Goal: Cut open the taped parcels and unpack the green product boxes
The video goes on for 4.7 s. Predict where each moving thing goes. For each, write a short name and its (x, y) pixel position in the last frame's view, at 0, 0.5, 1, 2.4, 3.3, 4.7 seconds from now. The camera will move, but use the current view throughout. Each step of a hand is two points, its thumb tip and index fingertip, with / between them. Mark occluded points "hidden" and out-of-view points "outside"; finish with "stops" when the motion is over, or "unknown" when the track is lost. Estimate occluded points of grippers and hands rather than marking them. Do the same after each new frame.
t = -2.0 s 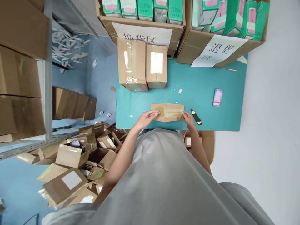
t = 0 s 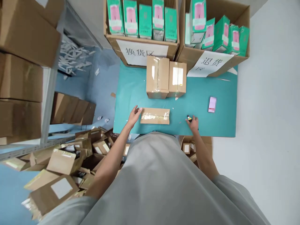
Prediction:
small taped cardboard parcel: (155, 116) (156, 116) (155, 116) (156, 116) (155, 117) (162, 112)
yellow and black utility knife: (190, 119) (181, 121) (148, 118) (165, 117) (176, 121) (167, 118)
left hand: (142, 107)/(138, 104) (148, 118)/(146, 108) (146, 120)/(147, 111) (146, 119)/(147, 110) (143, 119)/(144, 111) (154, 108)/(154, 105)
right hand: (186, 118)/(191, 116) (181, 116)/(180, 119) (152, 117)/(154, 115) (163, 117)/(165, 119) (170, 115)/(172, 119) (169, 117)/(170, 113)

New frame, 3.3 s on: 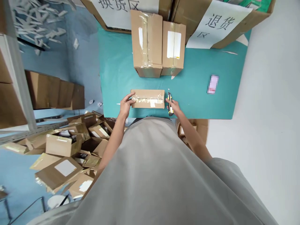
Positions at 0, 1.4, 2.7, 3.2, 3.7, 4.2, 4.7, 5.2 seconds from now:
small taped cardboard parcel: (148, 99) (155, 93) (157, 93) (156, 94) stops
yellow and black utility knife: (170, 104) (166, 97) (145, 103) (146, 106) (171, 102) (167, 97) (168, 96) (169, 105)
left hand: (133, 101)/(134, 93) (144, 88)/(144, 84) (144, 89)/(145, 88) (145, 88)/(144, 88) (161, 95)/(162, 92) (165, 95)/(165, 93) stops
right hand: (164, 97)/(166, 101) (162, 99)/(164, 94) (145, 105)/(146, 104) (148, 108)/(147, 107) (169, 97)/(167, 96) (167, 99)/(167, 94) (168, 100)/(168, 97) (168, 107)/(169, 105)

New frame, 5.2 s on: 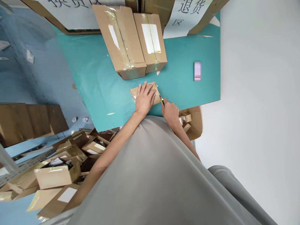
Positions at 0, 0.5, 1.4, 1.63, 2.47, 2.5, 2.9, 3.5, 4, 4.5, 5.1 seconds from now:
small taped cardboard parcel: (145, 94) (145, 94) (144, 93) (140, 98) (144, 102) (144, 102) (143, 102) (143, 103) (137, 105) (142, 96) (151, 97)
yellow and black utility knife: (163, 101) (160, 95) (163, 106) (167, 96) (159, 95) (158, 97) (138, 104) (165, 97) (171, 96) (162, 99) (167, 94)
left hand: (156, 95)/(157, 91) (155, 94)/(157, 91) (154, 95)/(155, 91) (147, 99)/(147, 91) (133, 108)/(128, 100) (133, 108)/(128, 100) (133, 109)/(130, 102) (133, 109)/(130, 102) (124, 110)/(120, 105) (127, 107)/(122, 99) (141, 93)/(141, 90)
right hand: (163, 104)/(163, 102) (161, 97)/(160, 92) (164, 108)/(163, 104) (166, 95)/(163, 95) (157, 97)/(155, 93) (155, 98)/(153, 94) (139, 106)/(137, 105) (159, 98)/(158, 99) (165, 93)/(165, 96) (155, 94)/(160, 100) (165, 95)/(164, 95)

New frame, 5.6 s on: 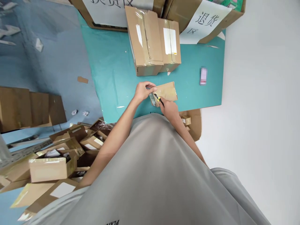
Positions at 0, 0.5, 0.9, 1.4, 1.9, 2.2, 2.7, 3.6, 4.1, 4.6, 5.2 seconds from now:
yellow and black utility knife: (160, 101) (157, 104) (155, 110) (182, 99) (176, 97) (175, 94) (178, 103) (184, 101) (187, 98) stops
left hand: (157, 89)/(155, 87) (156, 91)/(156, 89) (156, 91)/(156, 90) (165, 91)/(166, 88) (171, 96)/(172, 94) (171, 97)/(172, 94) (172, 98)/(172, 95) (173, 96)/(172, 93) (153, 99)/(146, 92) (154, 105)/(153, 93) (162, 101)/(152, 91)
right hand: (160, 102)/(160, 98) (160, 106)/(158, 108) (158, 112)/(155, 113) (181, 99)/(179, 98) (177, 99)/(174, 95) (176, 98)/(175, 96) (180, 105)/(178, 106) (183, 99)/(181, 98) (175, 91)/(171, 88) (175, 102)/(170, 93) (176, 96)/(171, 88)

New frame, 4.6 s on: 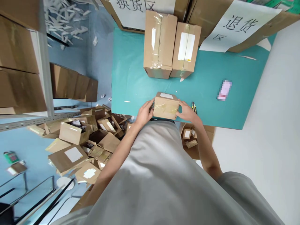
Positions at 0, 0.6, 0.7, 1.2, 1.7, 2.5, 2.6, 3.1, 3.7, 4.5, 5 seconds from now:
small taped cardboard parcel: (166, 106) (167, 103) (168, 103) (167, 103) (165, 103) (164, 96) (161, 97) (159, 101) (162, 97) (159, 97) (157, 100)
left hand: (152, 109)/(155, 97) (159, 107)/(154, 95) (159, 108)/(154, 95) (160, 107)/(155, 95) (141, 93)/(146, 92) (153, 97)/(152, 95) (149, 98)/(149, 99) (150, 108)/(153, 97) (154, 109)/(158, 102) (151, 106)/(147, 95) (157, 99)/(162, 93)
right hand: (176, 113)/(174, 101) (178, 106)/(176, 96) (178, 103)/(178, 95) (182, 102)/(179, 96) (175, 104)/(177, 97) unknown

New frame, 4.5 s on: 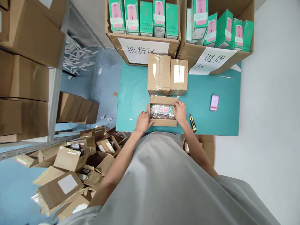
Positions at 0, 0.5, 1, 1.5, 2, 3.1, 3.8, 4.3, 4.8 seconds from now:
clear bubble wrap: (162, 112) (163, 113) (152, 107) (121, 106) (137, 102) (136, 108) stops
green and pink product box: (163, 111) (163, 111) (163, 111) (163, 111) (163, 111) (164, 112) (168, 103) (176, 99) (177, 101)
left hand: (155, 120)/(150, 111) (159, 114)/(163, 109) (154, 109)/(154, 103) (125, 107)/(121, 104) (141, 106)/(140, 103) (154, 114)/(157, 107) (156, 104)/(150, 90) (174, 114)/(166, 107) (180, 119)/(170, 111)
right hand: (173, 106)/(171, 104) (170, 113)/(169, 112) (159, 107)/(157, 103) (128, 111)/(123, 106) (152, 113)/(149, 111) (173, 114)/(170, 108) (176, 111)/(177, 104) (181, 111)/(179, 107) (174, 113)/(178, 106)

